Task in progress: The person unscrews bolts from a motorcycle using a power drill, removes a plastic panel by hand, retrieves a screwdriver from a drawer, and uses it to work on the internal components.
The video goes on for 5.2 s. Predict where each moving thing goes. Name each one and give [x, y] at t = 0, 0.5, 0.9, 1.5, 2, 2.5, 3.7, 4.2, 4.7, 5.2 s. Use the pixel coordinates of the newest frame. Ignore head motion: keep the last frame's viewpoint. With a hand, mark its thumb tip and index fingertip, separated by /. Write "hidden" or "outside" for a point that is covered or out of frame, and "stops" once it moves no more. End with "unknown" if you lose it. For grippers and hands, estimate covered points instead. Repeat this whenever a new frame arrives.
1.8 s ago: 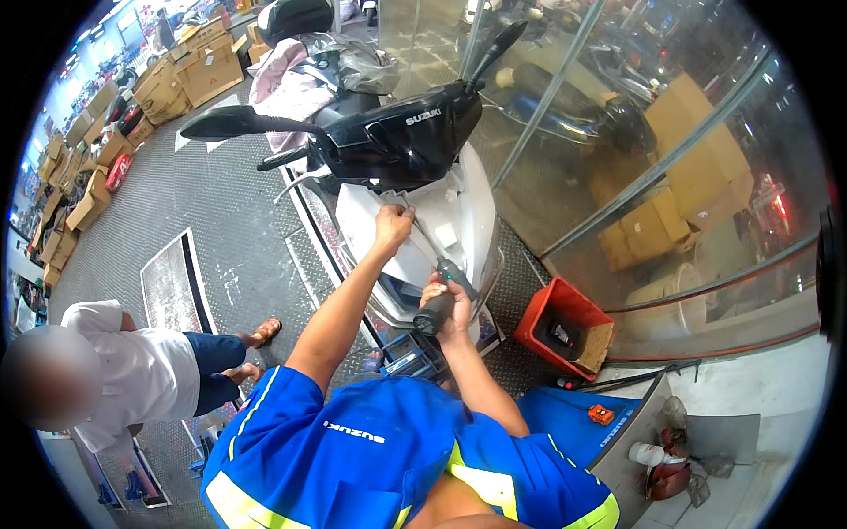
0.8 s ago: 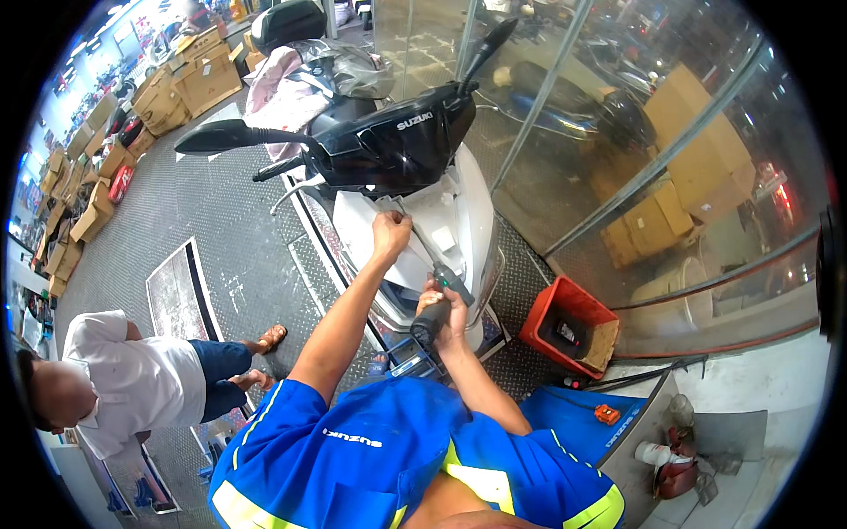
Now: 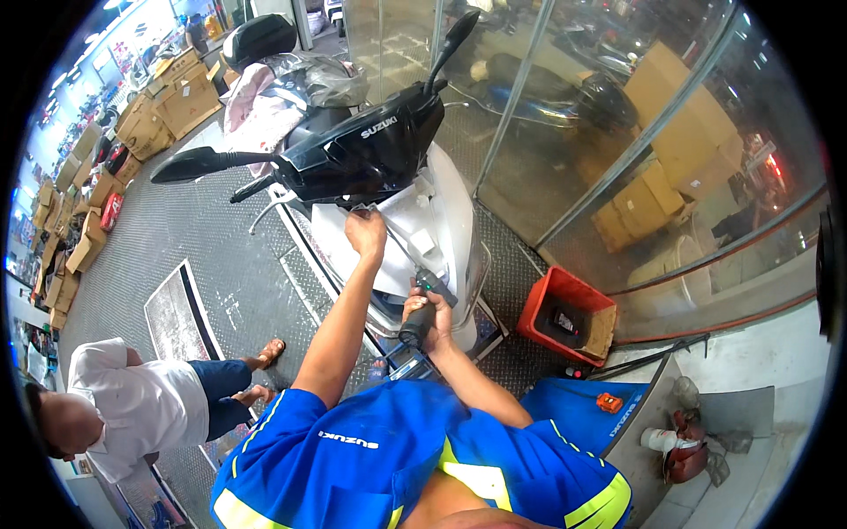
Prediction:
cordless power drill with long bit: [427, 303] [429, 306] [419, 350] [359, 353] [293, 301] [275, 217] [292, 211] [278, 219] [265, 211] [272, 202]
left hand: [373, 210]/[368, 214] [372, 206]/[371, 213] [342, 244]/[343, 248] [247, 274]/[249, 278] [265, 217]/[269, 217] [258, 213]/[274, 216] [277, 207]/[287, 218] [262, 216]/[272, 224] [252, 208]/[259, 212] [258, 202]/[267, 203]
right hand: [429, 293]/[416, 283] [433, 298]/[419, 288] [424, 346]/[405, 323] [347, 361]/[349, 344] [282, 311]/[299, 293] [262, 226]/[296, 212] [323, 220]/[325, 224] [323, 227]/[324, 230] [322, 228]/[322, 229] [321, 224]/[330, 223]

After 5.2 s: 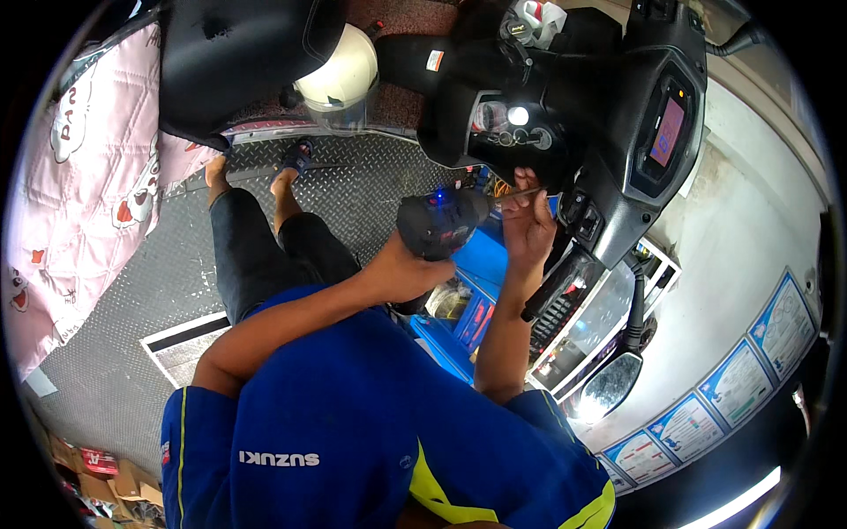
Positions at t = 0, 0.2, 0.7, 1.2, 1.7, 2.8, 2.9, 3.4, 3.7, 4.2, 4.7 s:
cordless power drill with long bit: [434, 230] [447, 230] [424, 214] [404, 191] [357, 196] [231, 220] [234, 218] [335, 197] [348, 204] [405, 207] [403, 204]
left hand: [451, 264]/[457, 246] [455, 267]/[462, 248] [444, 255]/[444, 233] [420, 232]/[425, 217] [378, 242]/[383, 225] [255, 261]/[256, 226] [258, 258]/[260, 223] [351, 215]/[354, 211] [367, 221]/[371, 210] [422, 224]/[422, 210] [426, 227]/[425, 214]
right hand: [547, 193]/[533, 172] [547, 192]/[533, 169] [549, 194]/[540, 172] [546, 185]/[547, 178] [543, 181]/[545, 171] [376, 47]/[381, 48] [384, 56]/[388, 60] [421, 157]/[407, 153] [436, 161]/[423, 160] [471, 168]/[463, 167] [468, 164]/[460, 167]

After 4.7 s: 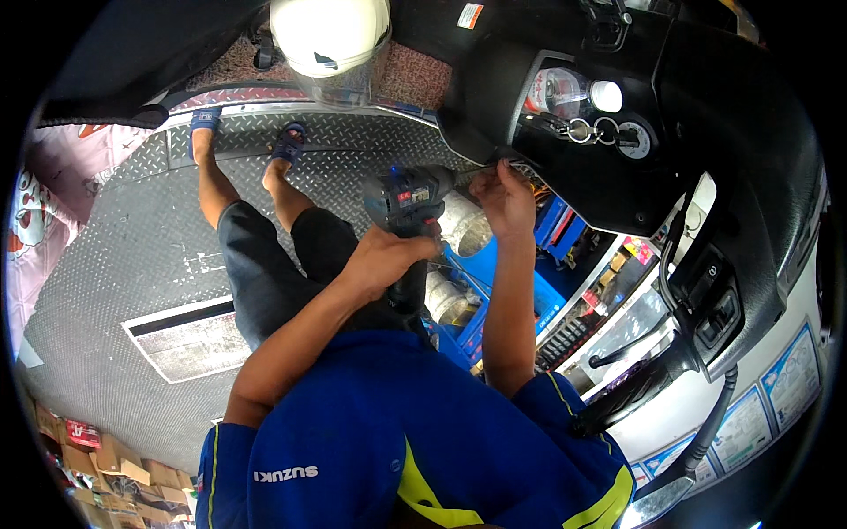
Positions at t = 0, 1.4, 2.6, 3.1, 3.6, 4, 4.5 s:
cordless power drill with long bit: [406, 212] [400, 189] [396, 184] [392, 190] [391, 182] [386, 172] [374, 174]
left hand: [438, 250]/[437, 230] [428, 227]/[428, 212] [422, 220]/[424, 208] [417, 221]/[415, 217] [417, 221]/[415, 212] [412, 213]/[411, 201] [402, 211]/[401, 198]
right hand: [504, 162]/[493, 164] [499, 157]/[492, 160] [495, 156]/[493, 157] [495, 155]/[489, 159] [497, 152]/[486, 162] [499, 159]/[485, 162] [511, 163]/[512, 161]

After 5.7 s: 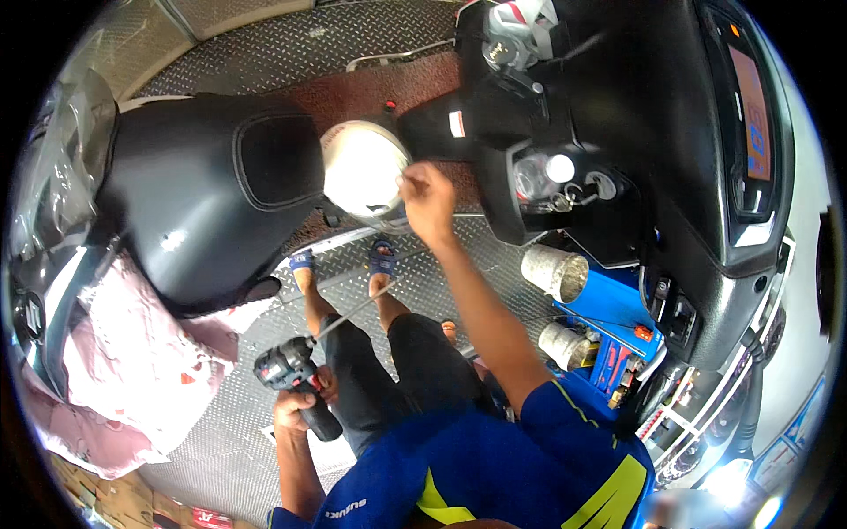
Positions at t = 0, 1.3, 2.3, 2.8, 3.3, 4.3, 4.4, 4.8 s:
cordless power drill with long bit: [294, 374] [451, 357] [494, 428] [546, 425] [579, 372] [650, 251] [651, 241] [662, 194]
left hand: [310, 402]/[320, 386] [426, 375]/[408, 339] [421, 177]/[409, 161] [363, 307]/[346, 291] [522, 257]/[493, 239] [483, 171]/[437, 203] [478, 198]/[441, 200] [460, 238]/[441, 238]
right hand: [401, 180]/[405, 175] [440, 375]/[473, 328] [494, 441]/[483, 404] [542, 431]/[538, 408] [571, 377]/[574, 364] [648, 263]/[646, 238] [649, 254]/[647, 230] [662, 208]/[656, 189]

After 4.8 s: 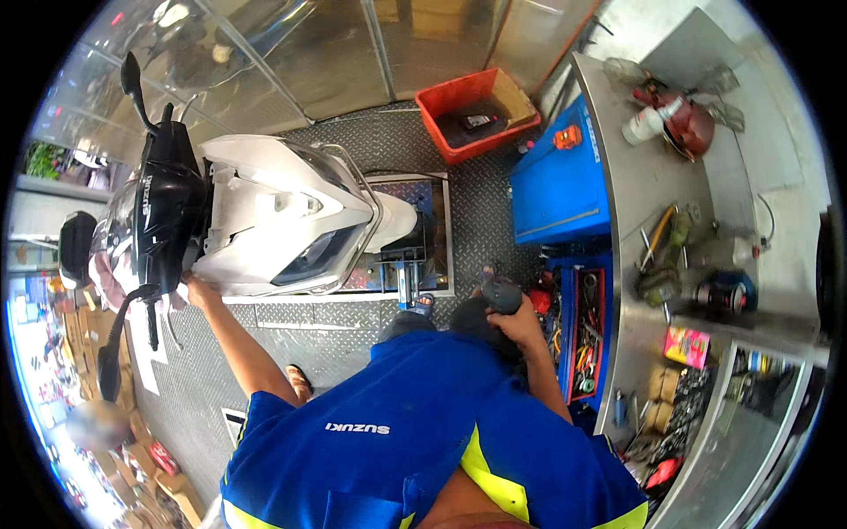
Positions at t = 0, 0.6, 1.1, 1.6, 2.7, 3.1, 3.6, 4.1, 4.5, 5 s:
cordless power drill with long bit: [502, 298] [525, 175] [462, 97] [364, 83] [278, 174] [285, 214] [269, 189] [249, 158] stops
left hand: [182, 269]/[194, 273] [170, 294]/[181, 304] [186, 324]/[196, 338] [238, 213]/[232, 240] [204, 161]/[197, 169] [208, 165]/[205, 168] [202, 159]/[199, 164] [207, 156]/[200, 163] [218, 208]/[216, 222] [211, 209]/[223, 217]
right hand: [490, 317]/[494, 291] [524, 178]/[522, 172] [456, 90]/[447, 88] [357, 72]/[346, 76] [276, 154]/[253, 169] [274, 208]/[269, 218] [207, 161]/[208, 174] [220, 162]/[223, 184] [215, 151]/[220, 175] [224, 117]/[226, 122]

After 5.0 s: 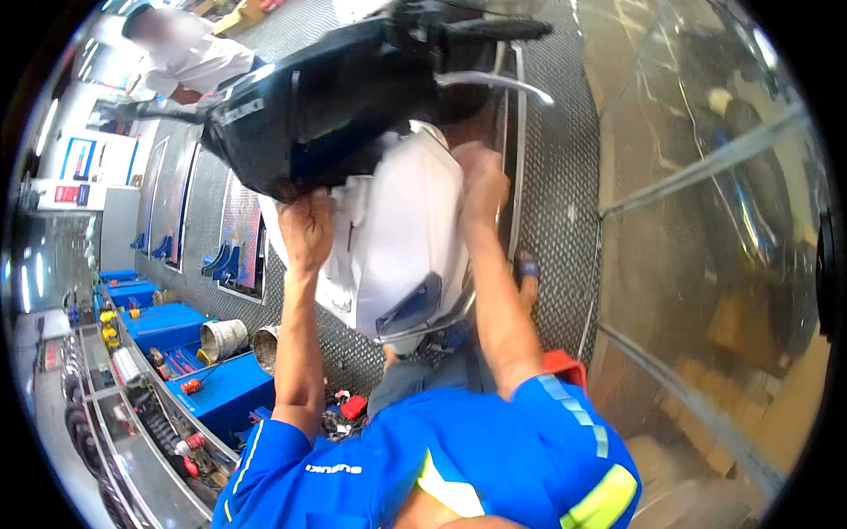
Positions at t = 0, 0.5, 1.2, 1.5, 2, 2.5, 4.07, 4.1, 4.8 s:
white plastic scooter front panel: [390, 238] [386, 249] [359, 252] [358, 263] [364, 251] [374, 257] [371, 250] [365, 247] [355, 250]
left hand: [322, 187]/[325, 198] [319, 186]/[327, 199] [323, 181]/[323, 180] [334, 174]/[327, 177] [355, 164]/[351, 166] [351, 162]/[346, 159] [355, 159]/[346, 169] [351, 157]/[342, 163] [268, 155]/[271, 150]
right hand: [561, 141]/[559, 140] [561, 154]/[560, 153] [402, 147]/[431, 141] [414, 128]/[441, 131] [439, 103]/[465, 104] [450, 102]/[464, 101] [449, 108]/[456, 111] [449, 109]/[455, 111] [446, 115]/[458, 125]

